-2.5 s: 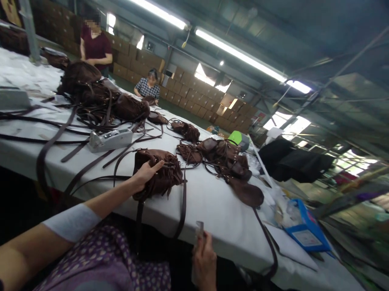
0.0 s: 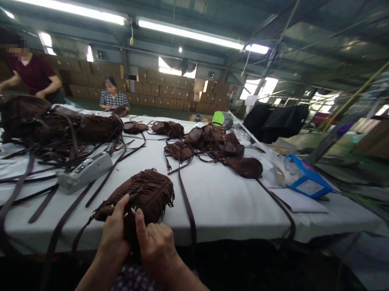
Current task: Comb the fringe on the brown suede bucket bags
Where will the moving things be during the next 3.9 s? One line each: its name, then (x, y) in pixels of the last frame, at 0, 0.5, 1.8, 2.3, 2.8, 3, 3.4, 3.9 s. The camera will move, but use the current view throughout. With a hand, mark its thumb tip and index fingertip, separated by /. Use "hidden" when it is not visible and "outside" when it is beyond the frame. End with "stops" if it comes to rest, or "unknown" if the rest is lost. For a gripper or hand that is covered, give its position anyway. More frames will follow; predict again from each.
brown suede fringed bucket bag: (139, 206) (129, 219) (124, 222) (126, 183) (159, 202) (156, 209) (156, 209) (162, 219)
small pale comb: (134, 212) (181, 183) (180, 175) (208, 149) (197, 167) (198, 170) (216, 182) (210, 206)
left hand: (130, 199)/(135, 197) (128, 205)/(136, 204) (132, 236)/(133, 229) (129, 202)/(117, 187) (164, 205)/(169, 203) (196, 179)/(196, 182) (196, 193)/(193, 200) (185, 190)/(182, 183)
right hand: (145, 228)/(139, 208) (183, 202)/(178, 183) (181, 192)/(181, 175) (202, 165)/(209, 149) (201, 177)/(201, 164) (202, 181)/(201, 168) (215, 185)/(215, 182) (212, 210)/(210, 203)

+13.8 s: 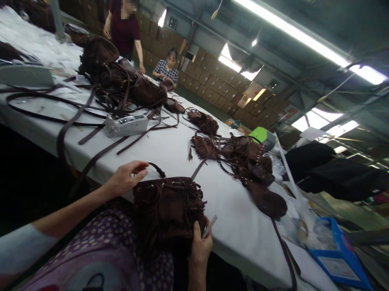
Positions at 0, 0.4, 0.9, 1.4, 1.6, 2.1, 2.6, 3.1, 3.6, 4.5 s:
brown suede fringed bucket bag: (168, 217) (178, 209) (178, 197) (181, 188) (181, 188) (182, 192) (181, 191) (182, 190) (180, 190) (175, 183)
small pale comb: (210, 227) (235, 219) (182, 211) (161, 187) (154, 201) (145, 214) (146, 225) (152, 234) (167, 213) hidden
left hand: (148, 172)/(148, 167) (172, 192)/(174, 188) (183, 172)/(181, 171) (182, 165)/(181, 166) (179, 164)/(178, 164) (180, 171)/(177, 166) (180, 168)/(176, 165) (181, 170)/(177, 166) (177, 166)/(173, 158) (173, 168)/(161, 175)
right hand: (198, 220)/(206, 214) (217, 211)/(224, 206) (187, 217)/(182, 214) (166, 188)/(161, 186) (162, 204)/(155, 203) (151, 219)/(149, 221) (150, 231)/(149, 238) (153, 241)/(153, 249) (171, 219)/(168, 213) unknown

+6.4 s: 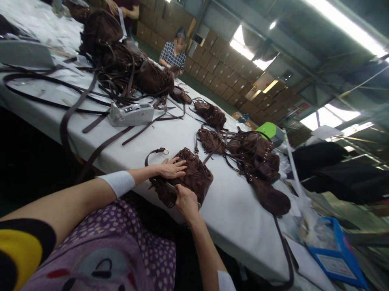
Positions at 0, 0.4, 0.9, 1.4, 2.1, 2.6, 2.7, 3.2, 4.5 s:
brown suede fringed bucket bag: (187, 179) (185, 184) (185, 186) (185, 191) (183, 202) (185, 204) (188, 202) (189, 199) (179, 177)
small pale comb: (173, 187) (161, 204) (159, 212) (167, 207) (155, 255) (154, 236) (148, 243) (155, 238) hidden
left hand: (184, 173)/(186, 168) (184, 184)/(187, 169) (183, 188)/(188, 171) unknown
right hand: (178, 192)/(173, 190) (169, 214)/(164, 208) (166, 216)/(161, 214) (172, 206)/(173, 220) (160, 262)/(156, 262) (166, 236)/(159, 243) (160, 243)/(153, 245) (165, 240)/(160, 239) unknown

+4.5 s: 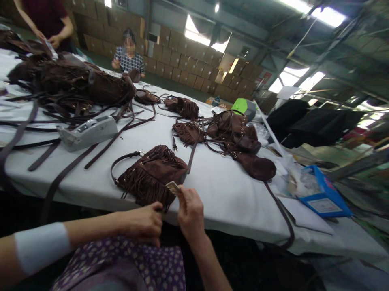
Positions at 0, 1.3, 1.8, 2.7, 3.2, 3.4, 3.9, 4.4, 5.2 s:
brown suede fringed bucket bag: (153, 178) (163, 191) (160, 188) (165, 188) (166, 190) (168, 189) (167, 187) stops
small pale comb: hidden (172, 182) (120, 245) (142, 194) outside (139, 230) outside outside (173, 201)
left hand: (166, 234)/(155, 229) (170, 190)/(174, 185) (178, 181)/(177, 160) (171, 182)/(167, 161) (169, 177)/(166, 160) (169, 177)/(166, 159) (169, 175)/(165, 158) (168, 172)/(165, 157) (165, 170)/(165, 156)

